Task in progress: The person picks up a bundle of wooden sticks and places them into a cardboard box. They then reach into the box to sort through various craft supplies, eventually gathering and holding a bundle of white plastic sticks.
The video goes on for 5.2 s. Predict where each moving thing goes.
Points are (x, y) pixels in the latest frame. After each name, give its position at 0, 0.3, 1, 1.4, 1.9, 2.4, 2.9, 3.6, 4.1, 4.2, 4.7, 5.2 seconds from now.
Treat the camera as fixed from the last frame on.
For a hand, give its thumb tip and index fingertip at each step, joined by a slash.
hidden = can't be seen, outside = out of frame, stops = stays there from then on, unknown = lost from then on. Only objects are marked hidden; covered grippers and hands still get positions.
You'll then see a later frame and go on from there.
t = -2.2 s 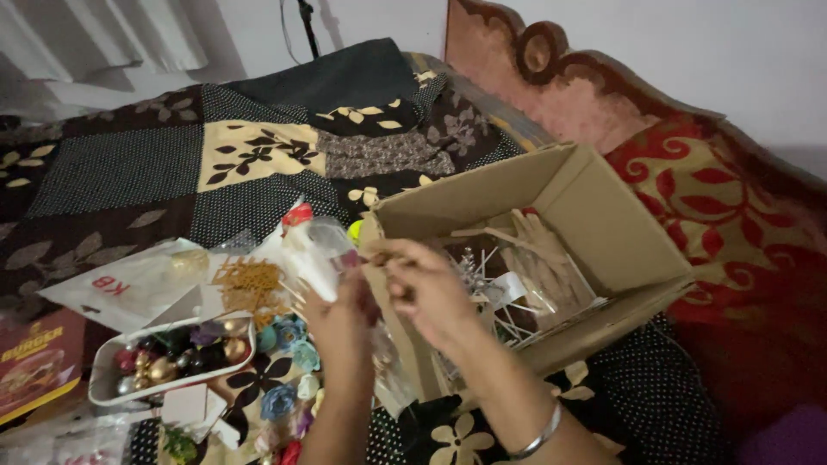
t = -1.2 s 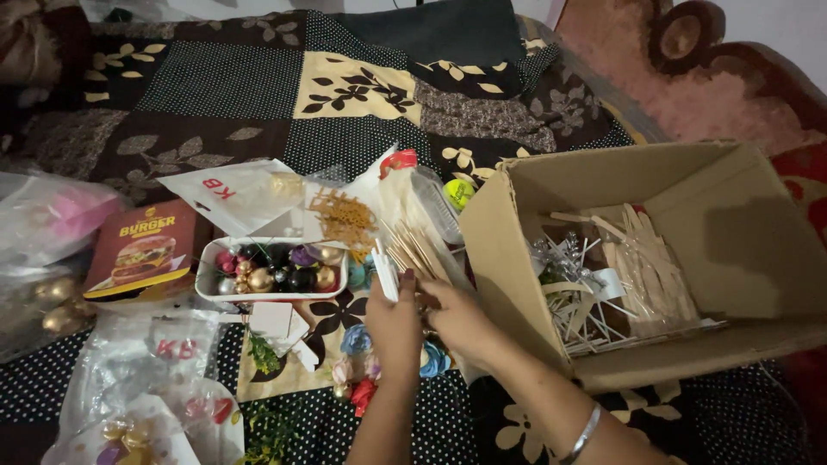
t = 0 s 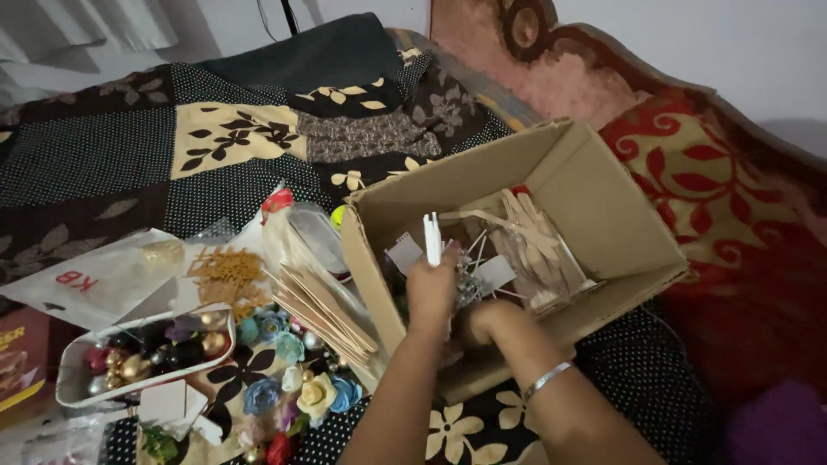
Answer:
bundle of white plastic sticks: (433, 245) (411, 249) (391, 255) (395, 256) (393, 253) (398, 255) (400, 257) (392, 257) (444, 276) (448, 276) (457, 282) (420, 265)
silver decorative sprig: (467, 278) (467, 278) hidden hidden (455, 258) (445, 283) stops
left hand: (454, 245)/(451, 265) (432, 251)/(438, 266) (413, 251)/(418, 262) (418, 253)/(422, 267) (415, 252)/(420, 257) (420, 258)/(423, 259) (421, 259)/(424, 265) (416, 260)/(420, 273) (459, 285)/(444, 278) (461, 286)/(453, 290) (482, 295)/(462, 295) (441, 277)/(433, 280)
right hand: (461, 327)/(458, 321) (454, 338)/(450, 332) (430, 320)/(430, 312) (467, 306)/(465, 293) (446, 259)/(441, 233) (456, 336)/(450, 319) (461, 342)/(458, 335) (466, 321)/(472, 324) (468, 319)/(478, 323) (471, 314)/(478, 321) (471, 292)/(470, 278) (476, 282)/(472, 274)

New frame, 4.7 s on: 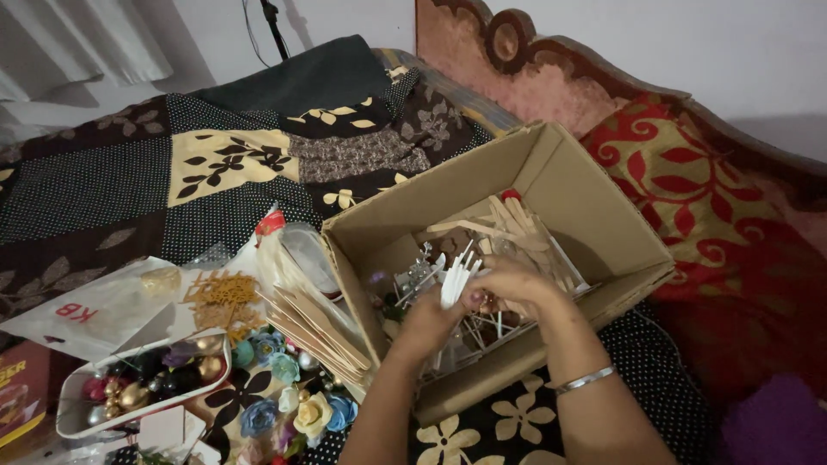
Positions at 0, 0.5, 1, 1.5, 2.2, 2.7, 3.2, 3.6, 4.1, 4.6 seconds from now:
bundle of white plastic sticks: (454, 285) (416, 270) (397, 269) (387, 263) (389, 259) (389, 253) (379, 253) (377, 256) (380, 256) (389, 256)
cream ribbon strip: hidden hidden hidden hidden hidden hidden (487, 263) (558, 245) (575, 288) (575, 288)
green and yellow leaf sprig: hidden hidden hidden hidden hidden hidden hidden (432, 326) (436, 287) (440, 249)
left hand: (478, 296)/(459, 298) (437, 280)/(430, 284) (420, 271)/(422, 278) (415, 261)/(413, 261) (415, 257)/(417, 260) (416, 251)/(403, 250) (408, 254)/(398, 258) (406, 252)/(396, 263) (405, 256)/(395, 258) (417, 256)/(406, 263)
right hand: (467, 294)/(466, 280) (471, 284)/(468, 276) (531, 262)/(531, 265) (438, 323)/(433, 281) (435, 265)/(415, 291) (430, 299)/(421, 312) (509, 232)/(518, 231) (521, 265)/(535, 265) (447, 338)/(440, 329) (455, 256)/(459, 247)

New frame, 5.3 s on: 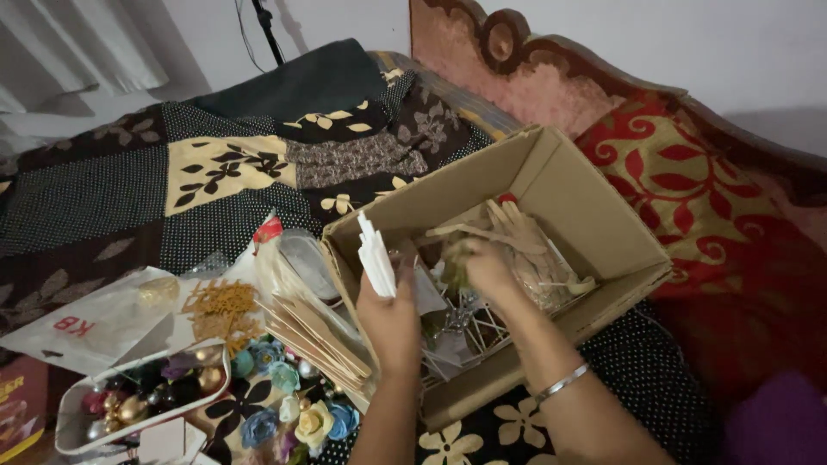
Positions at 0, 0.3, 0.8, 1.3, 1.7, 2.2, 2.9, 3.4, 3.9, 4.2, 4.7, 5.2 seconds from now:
bundle of white plastic sticks: (377, 264) (368, 266) (373, 266) (370, 267) (409, 263) (385, 262) (374, 267) (378, 265) stops
green and yellow leaf sprig: (456, 265) hidden hidden hidden (474, 297) (491, 276) (461, 306) (492, 272) (485, 305) (478, 332) stops
left hand: (408, 265)/(397, 258) (395, 265)/(390, 265) (400, 268)/(393, 259) (399, 271)/(390, 267) (433, 269)/(431, 275) (410, 276)/(404, 269) (399, 269)/(389, 265) (407, 265)/(401, 265) (406, 267)/(399, 261) (410, 269)/(400, 263) (411, 265)/(400, 256) (409, 273)/(399, 263)
right hand: (451, 251)/(442, 253) (417, 320)/(424, 314) (423, 316)/(433, 306) (457, 304)/(459, 300) (447, 258)/(441, 262) (491, 263)/(476, 257) (458, 278)/(455, 293) (507, 252)/(520, 251) (439, 343)/(428, 337) (436, 378)/(432, 371) (411, 383)/(412, 379) (426, 373)/(411, 361)

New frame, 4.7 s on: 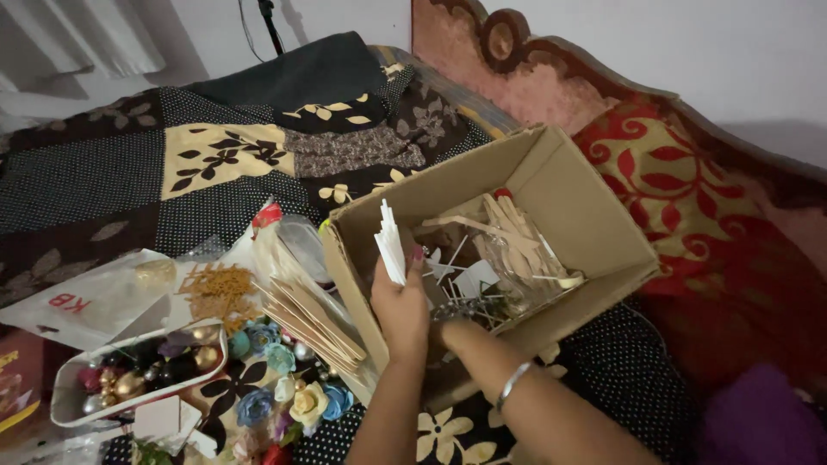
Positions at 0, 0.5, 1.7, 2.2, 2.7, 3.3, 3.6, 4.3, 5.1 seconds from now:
bundle of white plastic sticks: (392, 252) (390, 255) (394, 252) (431, 267) (432, 273) (432, 279) (379, 252) (417, 249) (456, 274)
left hand: (418, 254)/(406, 245) (415, 262)/(404, 252) (417, 265)/(416, 264) (453, 285)/(451, 279) (457, 291)/(448, 278) (450, 281)/(457, 281) (403, 258)/(397, 248) (436, 263)/(425, 247) (463, 314)/(441, 279)
right hand: (407, 373)/(407, 370) (420, 365)/(405, 354) (449, 251)/(442, 262) (447, 250)/(432, 262) (442, 245)/(427, 272) (441, 244)/(426, 266) (446, 246)/(414, 270) (458, 241)/(413, 254) (433, 258)/(445, 240)

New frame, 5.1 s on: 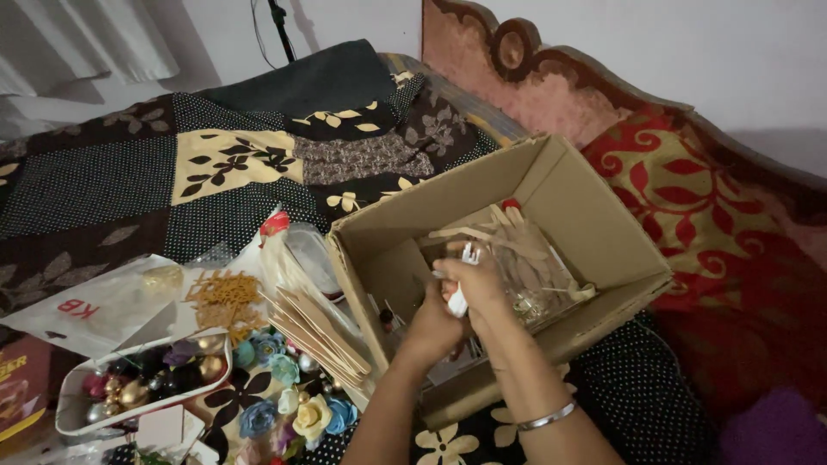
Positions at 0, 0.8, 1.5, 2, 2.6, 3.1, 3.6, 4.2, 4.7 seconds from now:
bundle of white plastic sticks: (463, 280) (471, 272) (469, 257) (471, 254) (474, 251) (458, 256) (447, 262) (411, 274) (393, 272)
left hand: (470, 321)/(448, 285) (412, 255)/(459, 256) (401, 242)/(442, 252) (484, 211)/(479, 215) (470, 306)/(471, 276) (474, 285)/(475, 263) (456, 292)/(445, 286) (420, 276)/(403, 275) (405, 273)/(394, 255)
right hand: (439, 264)/(453, 246) (477, 218)/(492, 217) (440, 244)/(444, 249) (430, 276)/(432, 263) (450, 239)/(447, 232) (439, 243)/(430, 240) (452, 224)/(443, 214) (432, 264)/(428, 256) (433, 335)/(420, 314)

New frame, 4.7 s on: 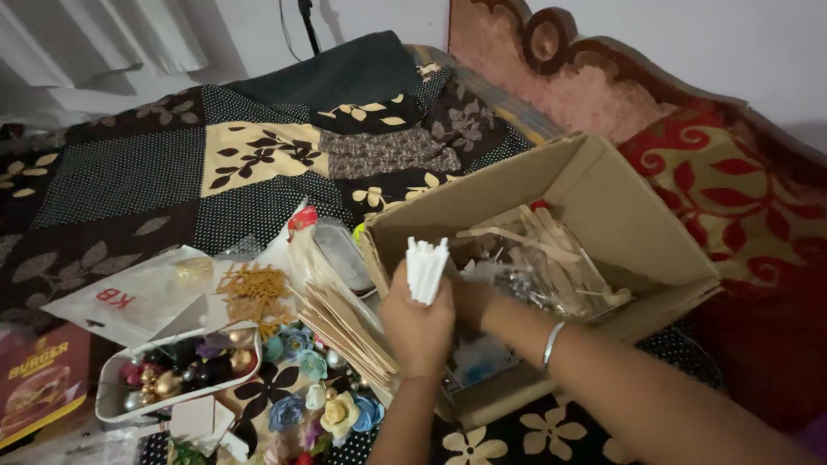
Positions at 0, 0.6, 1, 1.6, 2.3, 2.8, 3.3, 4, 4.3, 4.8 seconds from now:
bundle of white plastic sticks: (425, 274) (387, 268) (406, 265) (427, 270) (324, 333) (294, 414) (320, 400) (276, 410) (318, 394) (298, 399)
handful of white sticks: hidden hidden hidden hidden (443, 287) (351, 376) (351, 373) (308, 382) hidden hidden
black ball pick: hidden hidden hidden hidden (409, 237) (325, 315) (322, 335) (333, 329) (337, 327) (329, 330)
left hand: (438, 275)/(426, 256) (411, 266)/(406, 270) (427, 265)/(417, 261) (442, 272)/(430, 256) (370, 334)/(361, 360) (316, 392)/(334, 387) (344, 385)/(348, 367) (298, 421)/(303, 417) (325, 425)/(325, 418) (321, 425)/(326, 409)
right hand: (459, 337)/(446, 315) (396, 311)/(388, 282) (412, 284)/(402, 268) (418, 322)/(417, 287) (429, 238)/(426, 268) (342, 321)/(340, 348) (341, 340)/(335, 360) (308, 348)/(280, 371) (356, 333)/(338, 340) (358, 320)/(349, 315)

